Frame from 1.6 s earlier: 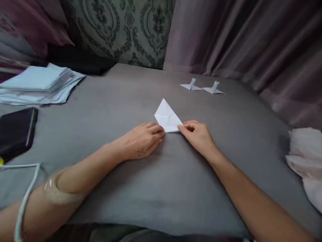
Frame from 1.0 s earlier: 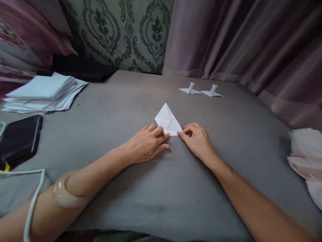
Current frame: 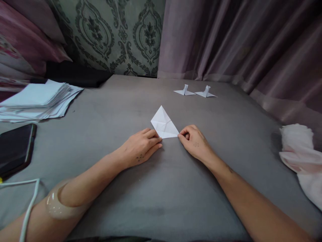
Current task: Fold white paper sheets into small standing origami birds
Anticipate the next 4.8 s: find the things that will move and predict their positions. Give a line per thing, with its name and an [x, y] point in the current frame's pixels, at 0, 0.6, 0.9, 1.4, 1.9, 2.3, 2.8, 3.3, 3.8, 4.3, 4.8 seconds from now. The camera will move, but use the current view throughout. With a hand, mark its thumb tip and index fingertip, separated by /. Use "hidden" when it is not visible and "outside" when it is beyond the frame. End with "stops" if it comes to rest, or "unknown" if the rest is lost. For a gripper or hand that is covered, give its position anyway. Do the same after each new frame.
white folded origami paper: [164, 124] [164, 113] [165, 125] [159, 127] [159, 127] [160, 127] [162, 126] stops
left hand: [161, 146]/[163, 142] [150, 129]/[146, 114] [153, 139]/[154, 136] [155, 141]/[155, 144] [157, 138]/[158, 139] [161, 139]/[158, 140] [160, 137]/[157, 139] [160, 141]/[155, 145] [164, 135]/[156, 140] stops
right hand: [181, 135]/[181, 138] [182, 131]/[178, 131] [178, 140]/[171, 142] [174, 143]/[171, 144] [173, 141]/[173, 144] [175, 142]/[175, 145] [177, 142]/[176, 147] [175, 143]/[174, 147] [176, 141]/[174, 145] [177, 141]/[176, 147] [179, 141]/[172, 141]

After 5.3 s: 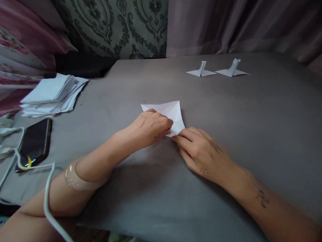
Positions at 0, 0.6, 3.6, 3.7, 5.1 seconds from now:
left hand: [168, 129]/[161, 134] [169, 130]/[161, 134] [167, 126]/[169, 126] [172, 128]/[179, 113] [159, 141]/[169, 136]
right hand: [182, 145]/[174, 144] [203, 141]/[191, 141] [178, 145]/[168, 135] [178, 144]/[168, 134] [177, 147]/[169, 137]

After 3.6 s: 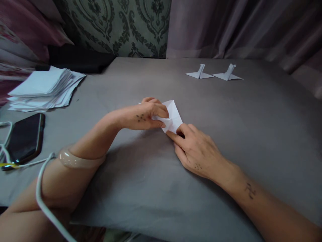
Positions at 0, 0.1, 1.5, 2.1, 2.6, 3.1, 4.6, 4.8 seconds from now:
left hand: [167, 125]/[168, 125] [172, 127]/[179, 112] [158, 139]/[169, 134] [159, 141]/[168, 135] [158, 141]/[168, 137] [160, 140]/[170, 135] [148, 134]/[157, 135] [148, 132]/[156, 132]
right hand: [177, 143]/[167, 133] [177, 143]/[167, 133] [176, 145]/[168, 136] [189, 137]/[185, 134] [184, 129]/[188, 127] [187, 130]/[187, 126] [187, 128]/[187, 126] [197, 121]/[192, 124]

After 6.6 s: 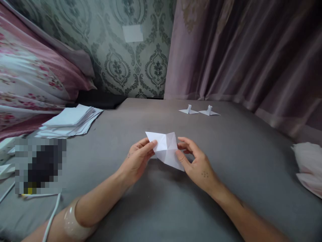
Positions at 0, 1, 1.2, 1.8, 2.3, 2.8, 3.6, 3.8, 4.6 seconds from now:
white folded origami paper: [167, 149] [169, 149] [170, 149] [171, 154] [170, 159] [170, 153] [172, 156] [172, 157] [171, 160]
left hand: [158, 141]/[161, 139] [164, 150]/[164, 144] [164, 150]/[164, 146] [166, 155]/[169, 153] [168, 155]/[166, 156] [165, 150]/[162, 150] [167, 158]/[169, 154] [169, 160]/[168, 156] [171, 157]/[166, 146]
right hand: [177, 151]/[178, 139] [181, 148]/[178, 143] [180, 149]/[177, 144] [178, 153]/[176, 152] [178, 154]/[175, 149] [179, 155]/[181, 146] [175, 155]/[180, 146] [175, 155]/[177, 153] [174, 157]/[177, 148]

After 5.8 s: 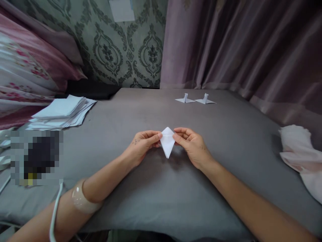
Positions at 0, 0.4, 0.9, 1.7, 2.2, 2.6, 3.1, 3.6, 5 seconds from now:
white folded origami paper: [168, 141] [167, 134] [165, 136] [166, 135] [165, 134] [160, 124] [164, 128] [166, 134] [167, 135]
left hand: [164, 135]/[164, 136] [164, 131]/[164, 130] [163, 132]/[166, 135] [164, 136]/[166, 134] [166, 133]/[166, 131] [163, 123]/[162, 121] [166, 125]/[163, 126] [163, 130]/[162, 134] [160, 133]/[165, 133]
right hand: [173, 135]/[175, 131] [170, 130]/[171, 127] [167, 133]/[168, 134] [165, 142]/[168, 132] [171, 127]/[170, 124] [174, 119]/[172, 120] [168, 125]/[168, 126] [171, 128]/[168, 130] [172, 137]/[167, 133]

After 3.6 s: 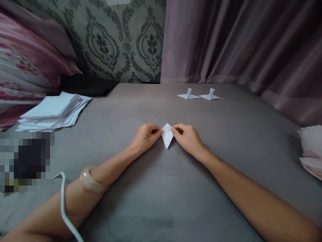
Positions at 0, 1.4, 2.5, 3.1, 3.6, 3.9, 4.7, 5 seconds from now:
left hand: [164, 131]/[163, 135] [161, 134]/[166, 135] [162, 131]/[163, 133] [163, 129]/[161, 133] [163, 129]/[161, 132] [162, 130]/[161, 131] [160, 135]/[167, 135] [161, 138]/[168, 134]
right hand: [173, 129]/[170, 131] [174, 139]/[169, 134] [173, 131]/[172, 135] [172, 130]/[175, 132] [173, 131]/[175, 133] [173, 131]/[175, 133] [174, 133]/[169, 133] [172, 135]/[168, 135]

